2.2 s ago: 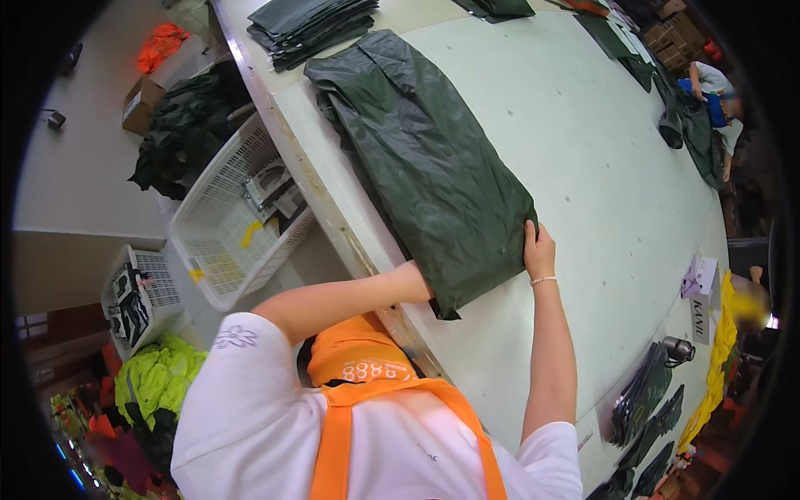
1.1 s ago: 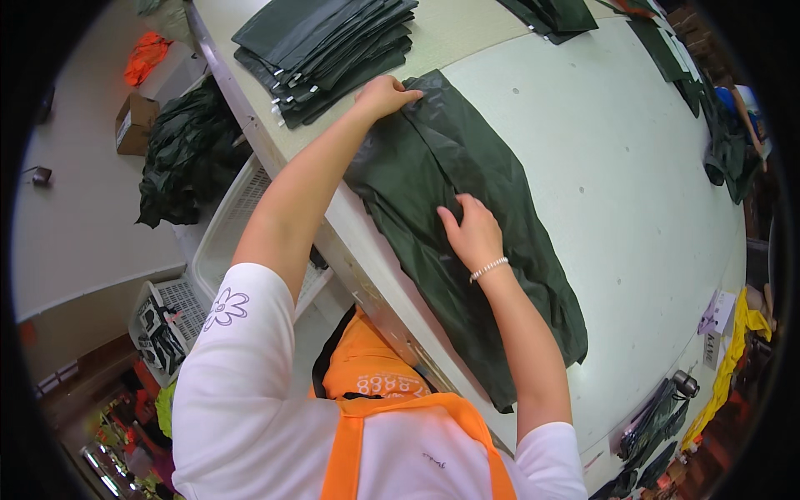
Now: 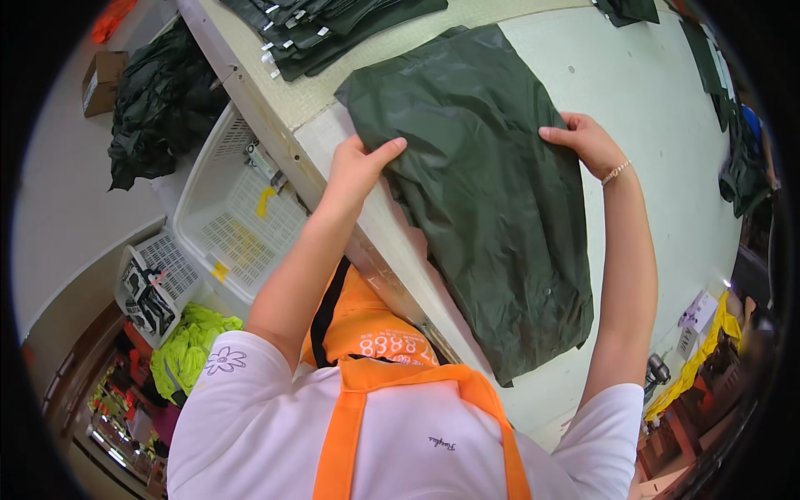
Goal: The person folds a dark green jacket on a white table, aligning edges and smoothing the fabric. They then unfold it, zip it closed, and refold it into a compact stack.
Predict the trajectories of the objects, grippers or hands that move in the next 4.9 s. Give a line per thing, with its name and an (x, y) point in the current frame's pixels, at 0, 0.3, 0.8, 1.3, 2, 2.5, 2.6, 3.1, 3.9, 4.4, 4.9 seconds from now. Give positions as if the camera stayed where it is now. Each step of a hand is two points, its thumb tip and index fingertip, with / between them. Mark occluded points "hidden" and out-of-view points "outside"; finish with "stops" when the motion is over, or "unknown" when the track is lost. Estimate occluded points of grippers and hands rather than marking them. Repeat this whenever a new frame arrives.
dark green jacket: (481, 194) (475, 195) (480, 193) (493, 195) (505, 233) (502, 231) (501, 228) (502, 227) (511, 220) (502, 226) (521, 250)
left hand: (400, 138)/(396, 135) (395, 161)/(366, 131) (417, 181)/(387, 122) (435, 179)/(420, 131) (407, 178)/(395, 167) (422, 184)/(424, 179) (421, 179)/(428, 184) (444, 222)/(435, 234) (510, 177)/(533, 138) (502, 173)/(518, 129) (557, 189)/(588, 157)
right hand: (547, 125)/(541, 125) (533, 122)/(531, 121) (522, 135)/(519, 111) (537, 143)/(529, 81) (554, 128)/(560, 126) (566, 143)/(560, 153) (571, 134)/(571, 141) (562, 120)/(572, 119) (581, 120)/(592, 115) (543, 139)/(565, 121) (588, 283)/(589, 274)

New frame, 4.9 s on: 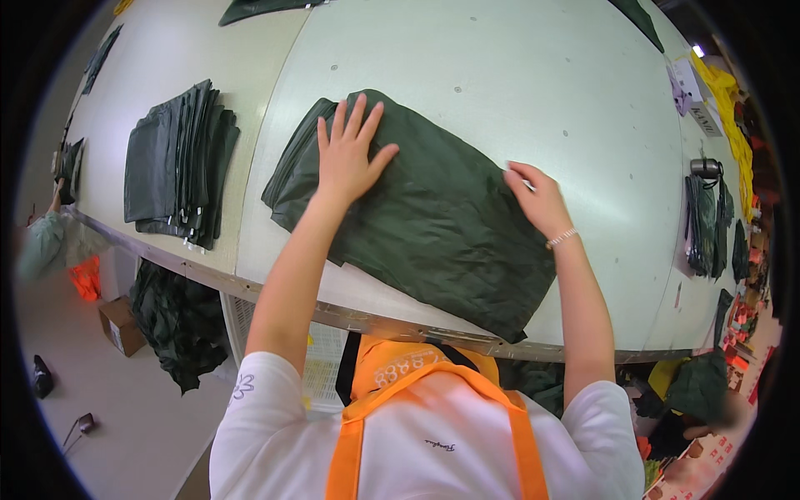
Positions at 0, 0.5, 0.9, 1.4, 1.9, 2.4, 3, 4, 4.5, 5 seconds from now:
dark green jacket: (419, 212) (426, 214) (460, 237) (418, 241) (438, 228) (440, 239) (470, 196) (465, 247) (460, 249) (446, 276)
left hand: (394, 146)/(380, 104) (470, 241)/(475, 196) (459, 224)/(467, 193) (423, 231)/(445, 209) (420, 249)/(430, 242) (363, 239)/(314, 220) (385, 204)/(378, 181) (414, 232)/(405, 232) (435, 274)/(415, 241) (425, 317)/(386, 299)
right hand: (508, 175)/(511, 165) (535, 280)/(550, 266) (546, 300)/(559, 261) (440, 171)/(449, 133) (497, 218)/(505, 220) (509, 203)/(535, 176) (569, 201)/(562, 171) (525, 199)/(522, 215) (490, 262)/(531, 231) (483, 302)/(513, 262)

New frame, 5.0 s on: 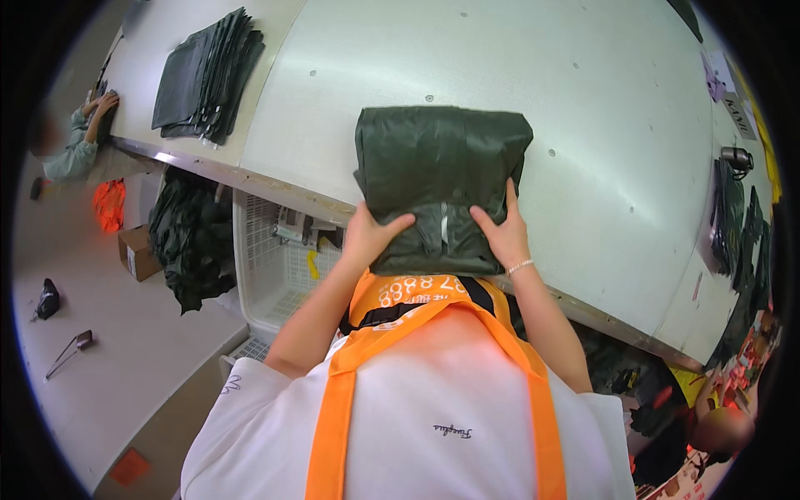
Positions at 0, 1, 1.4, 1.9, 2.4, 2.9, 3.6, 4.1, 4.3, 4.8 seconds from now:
dark green jacket: (441, 187) (368, 86) (369, 88) (548, 183) (487, 215) (434, 209) (445, 162) (477, 191) (474, 205) (458, 241)
dark green zip pouch with printed front: (188, 77) (188, 77) (187, 84) (392, 103) (412, 105) (410, 94) (453, 74) (441, 88) (430, 108) (443, 118)
left hand: (410, 219)/(375, 200) (382, 195)/(390, 179) (222, 79)/(212, 76) (428, 179)/(422, 157) (427, 150)/(426, 142) (425, 124)/(423, 121) (386, 132)/(376, 117) (443, 199)/(426, 199) (436, 227)/(419, 221) (490, 226)/(494, 221)
right hand: (473, 211)/(512, 180) (377, 116)/(364, 91) (384, 133)/(360, 85) (525, 207)/(544, 192) (484, 295)/(503, 245) (461, 288)/(461, 238) (462, 190)/(471, 167) (469, 171)/(483, 155) (462, 181)/(476, 161) (455, 186)/(457, 166)

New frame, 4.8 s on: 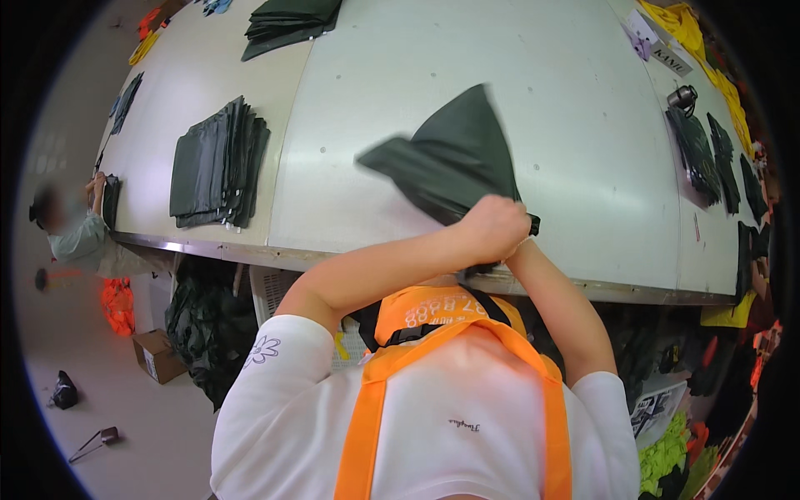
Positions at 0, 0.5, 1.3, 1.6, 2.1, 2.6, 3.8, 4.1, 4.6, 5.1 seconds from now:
dark green jacket: (485, 265) (494, 210) (450, 196) (442, 197) (441, 203) (437, 207) (450, 190) (465, 176) (491, 167) (509, 170)
dark green zip pouch with printed front: (450, 160) (503, 122) (451, 127) (446, 126) (446, 125) (431, 128) (444, 130) (458, 122) (475, 130) (487, 141)
left hand: (511, 235)/(513, 231) (442, 183)/(437, 140) (448, 207)/(452, 200) (449, 207)/(452, 199) (444, 205)/(455, 198) (454, 213)/(452, 199) (440, 200)/(447, 194) (456, 198)/(454, 190) (480, 192)/(502, 158) (486, 185)/(523, 163)
right hand: (471, 216)/(469, 199) (513, 162)/(524, 153) (479, 170)/(475, 150) (459, 164)/(459, 162) (440, 136)/(444, 124) (419, 148)/(426, 133) (513, 194)/(504, 196) (485, 207)/(481, 208) (475, 196)/(465, 199) (502, 208)/(497, 205)

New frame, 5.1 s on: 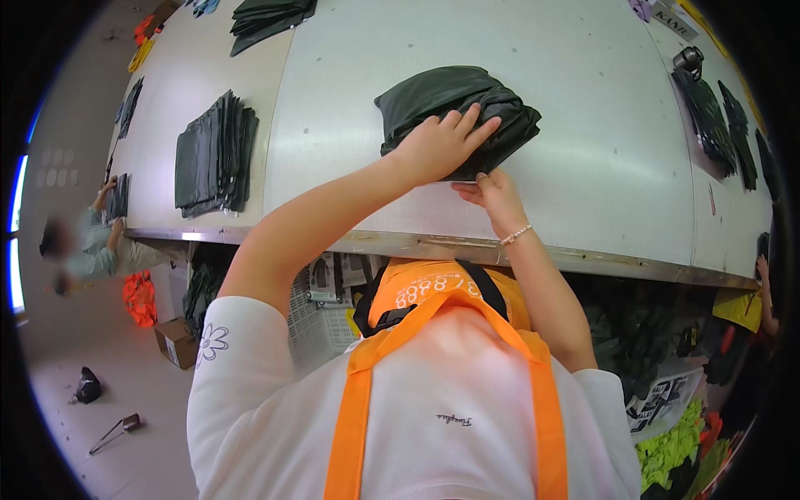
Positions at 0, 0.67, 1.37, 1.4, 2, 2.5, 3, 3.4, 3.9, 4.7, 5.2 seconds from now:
dark green jacket: (481, 131) (496, 147) (465, 184) (461, 189) hidden hidden hidden hidden hidden hidden hidden
dark green zip pouch with printed front: (438, 100) (437, 109) (426, 143) (427, 142) (441, 151) (443, 152) (434, 183) (439, 187) (444, 198) (452, 210) (454, 211)
left hand: (457, 148)/(494, 121) (469, 160)/(496, 149) (474, 182)/(485, 174) (476, 178)/(488, 169) (484, 155)/(495, 139) (477, 209)/(490, 194) (496, 221)/(499, 187) (498, 219)/(496, 181) (486, 186)/(492, 151) (474, 167)/(476, 136) (478, 130)/(472, 132)
right hand: (479, 172)/(475, 169) (493, 179)/(506, 173) (492, 211)/(496, 205) (485, 218)/(487, 214) (472, 224)/(473, 225) (478, 227)/(480, 228) (506, 223)/(512, 199) (506, 222)/(510, 220) (513, 171)/(513, 154) (490, 137)/(485, 131) (485, 132)/(486, 133)

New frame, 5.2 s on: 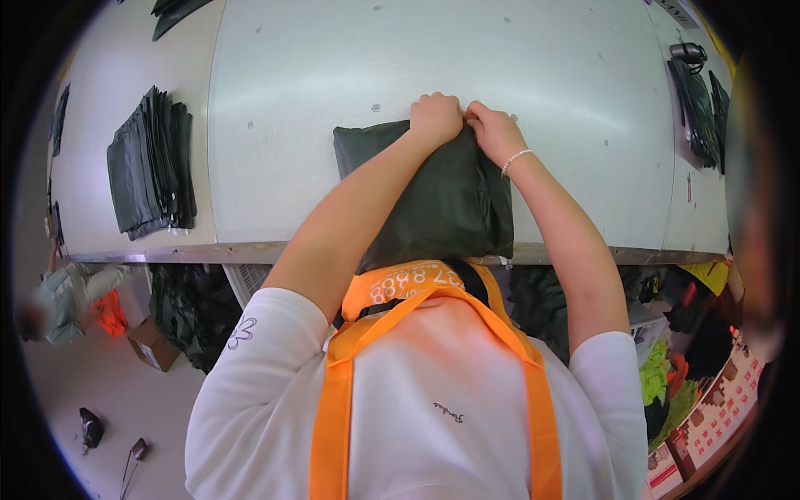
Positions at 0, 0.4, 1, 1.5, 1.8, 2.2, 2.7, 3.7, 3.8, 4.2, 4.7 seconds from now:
dark green zip pouch with printed front: (428, 194) (422, 189) (422, 181) (474, 173) (403, 251) (340, 260) (333, 244) hidden hidden hidden hidden
dark green rain garment: hidden hidden hidden hidden hidden hidden hidden (561, 304) (574, 319) (620, 376) (667, 392)
left hand: (459, 112)/(451, 112) (481, 138)/(450, 122) (499, 147)/(474, 123) (437, 228)/(396, 203) (394, 320)/(360, 325) (357, 315)/(345, 323) (378, 300)/(368, 297) (581, 230)/(601, 212) (582, 230)/(601, 212) (581, 232)/(596, 208) (664, 349)/(665, 346)
right hand: (471, 120)/(472, 120) (484, 174)/(485, 174) (488, 260)/(484, 253) (530, 196)/(536, 187) (443, 245)/(437, 201) (370, 249)/(355, 220) (475, 289)/(476, 282) (567, 319)/(564, 317) (579, 338)/(576, 337) (634, 410)/(634, 402) (649, 410)/(653, 395)

